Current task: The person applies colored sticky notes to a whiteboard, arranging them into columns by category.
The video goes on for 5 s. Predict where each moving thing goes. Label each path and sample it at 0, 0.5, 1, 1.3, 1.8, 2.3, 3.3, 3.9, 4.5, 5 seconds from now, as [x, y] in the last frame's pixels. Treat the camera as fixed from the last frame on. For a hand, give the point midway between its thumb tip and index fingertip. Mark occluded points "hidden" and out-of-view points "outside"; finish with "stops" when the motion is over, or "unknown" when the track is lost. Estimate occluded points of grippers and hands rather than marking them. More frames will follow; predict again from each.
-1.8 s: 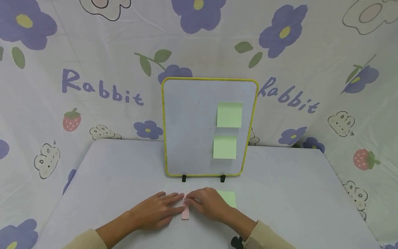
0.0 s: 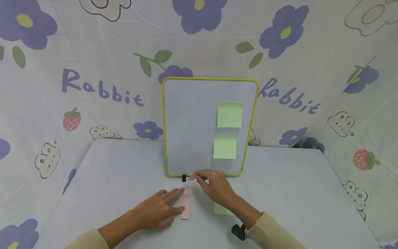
narrow pink sticky note: [190, 178] [192, 173] [195, 161] [197, 140] [201, 119] [201, 111] [200, 112] stops
left hand: [185, 204] [187, 204] [188, 203] [188, 202] [188, 203] [187, 202] [193, 146] [201, 119] stops
right hand: [198, 172] [198, 168] [201, 157] [205, 144] [207, 128] [206, 120] stops

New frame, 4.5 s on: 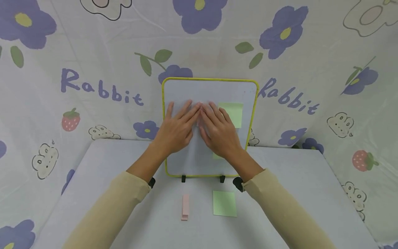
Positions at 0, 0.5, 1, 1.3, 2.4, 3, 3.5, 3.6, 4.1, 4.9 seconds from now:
left hand: [200, 119] [200, 119] [200, 121] [199, 121] [199, 122] [193, 134] [180, 166] [179, 171] [180, 192] [182, 202]
right hand: [205, 119] [206, 119] [206, 120] [206, 122] [206, 121] [205, 133] [199, 169] [199, 173] [196, 189] [192, 198]

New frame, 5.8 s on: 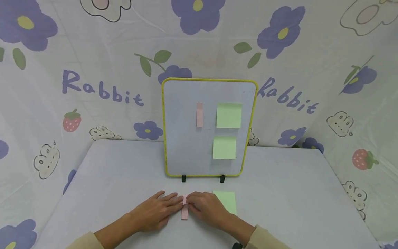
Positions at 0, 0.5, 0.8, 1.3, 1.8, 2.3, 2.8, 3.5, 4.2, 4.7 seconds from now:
narrow pink sticky note: [185, 200] [185, 197] [186, 195] [191, 181] [195, 159] [195, 146] stops
left hand: [183, 202] [183, 202] [182, 202] [184, 202] [184, 202] [184, 202] [185, 202] [188, 184] [196, 145] [194, 146]
right hand: [191, 197] [191, 192] [192, 188] [196, 178] [201, 162] [200, 150] [202, 148] stops

